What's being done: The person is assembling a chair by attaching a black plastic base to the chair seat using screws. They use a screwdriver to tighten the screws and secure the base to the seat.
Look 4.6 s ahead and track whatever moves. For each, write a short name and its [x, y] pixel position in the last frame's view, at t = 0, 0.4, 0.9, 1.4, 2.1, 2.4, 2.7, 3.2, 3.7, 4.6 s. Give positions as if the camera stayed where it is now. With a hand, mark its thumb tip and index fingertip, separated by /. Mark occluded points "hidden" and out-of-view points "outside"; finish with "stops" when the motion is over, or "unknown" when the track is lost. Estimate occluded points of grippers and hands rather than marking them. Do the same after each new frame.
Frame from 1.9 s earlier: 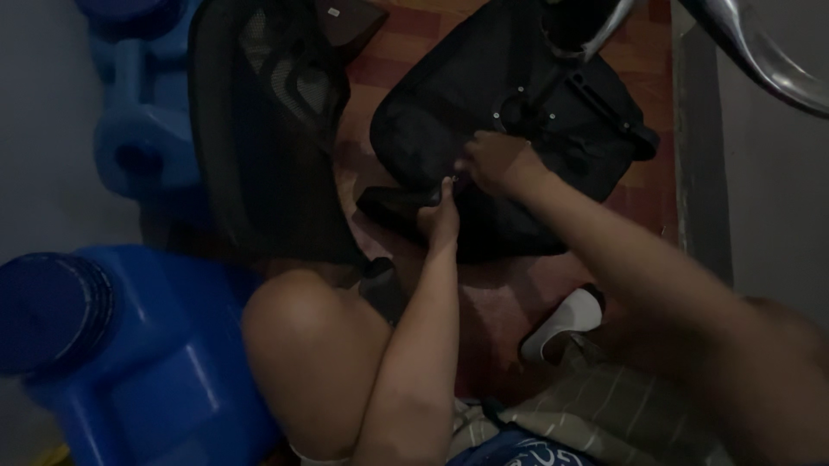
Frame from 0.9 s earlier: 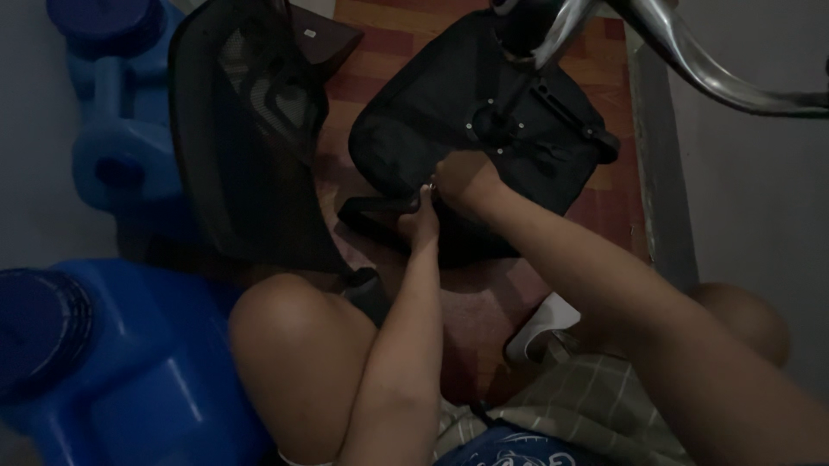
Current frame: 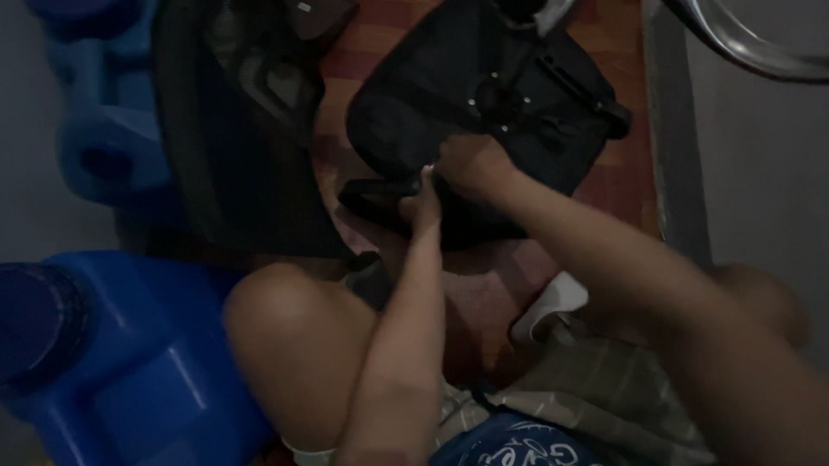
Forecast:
right hand: [448, 171]/[455, 167] [453, 161]/[441, 159] [454, 165]/[440, 163] [452, 163]/[437, 160] [447, 167]/[433, 154] [436, 165]/[445, 160] [423, 156]/[444, 165] [429, 160]/[448, 170] [421, 161]/[436, 162] [438, 148]/[447, 155]

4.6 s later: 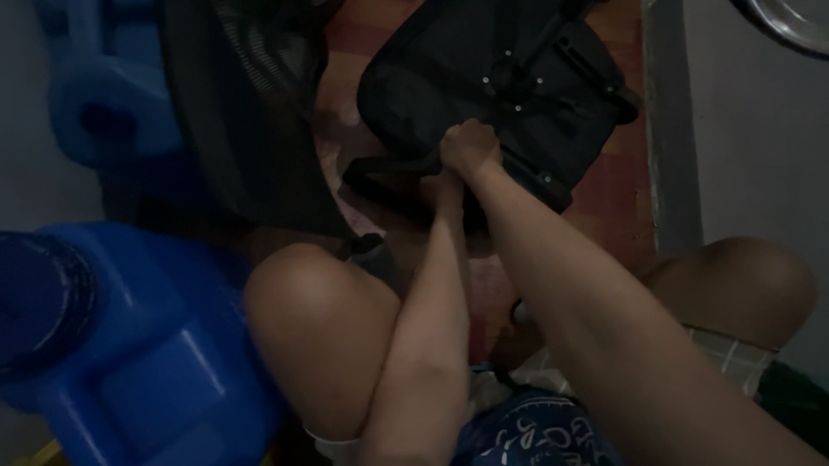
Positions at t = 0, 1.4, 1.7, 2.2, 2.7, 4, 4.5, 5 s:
black office chair seat with armrests and chrome wheeled base: [492, 96] [485, 104] [494, 104] [483, 105] [489, 100] [507, 105] [514, 110] [523, 113]
left hand: [451, 156]/[444, 176] [432, 149]/[417, 183] [486, 188]/[457, 195] [503, 194]/[467, 211] [489, 175]/[460, 198] [501, 162]/[466, 185] [489, 158]/[459, 179] [478, 146]/[452, 168]
right hand: [452, 136]/[460, 144] [566, 155]/[552, 162] [572, 147]/[559, 146] [591, 155]/[574, 162] [574, 143]/[562, 152] [583, 123]/[577, 137] [586, 125]/[585, 133] [582, 115]/[586, 131]

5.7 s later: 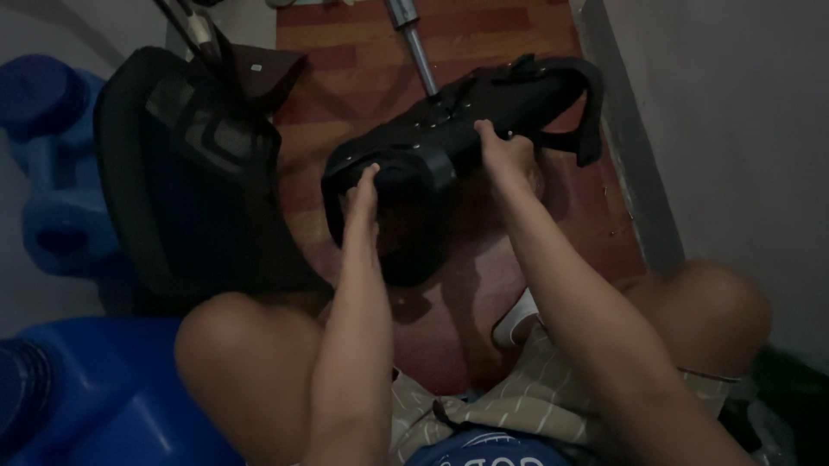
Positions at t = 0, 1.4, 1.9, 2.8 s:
black office chair seat with armrests and chrome wheeled base: [448, 140] [448, 136] [450, 105] [445, 84]
left hand: [375, 166]/[363, 188] [367, 143]/[380, 179] [407, 102]/[386, 115] [384, 59]/[355, 65]
right hand: [479, 124]/[495, 146] [459, 88]/[479, 116] [442, 40]/[469, 68] [429, 24]/[456, 55]

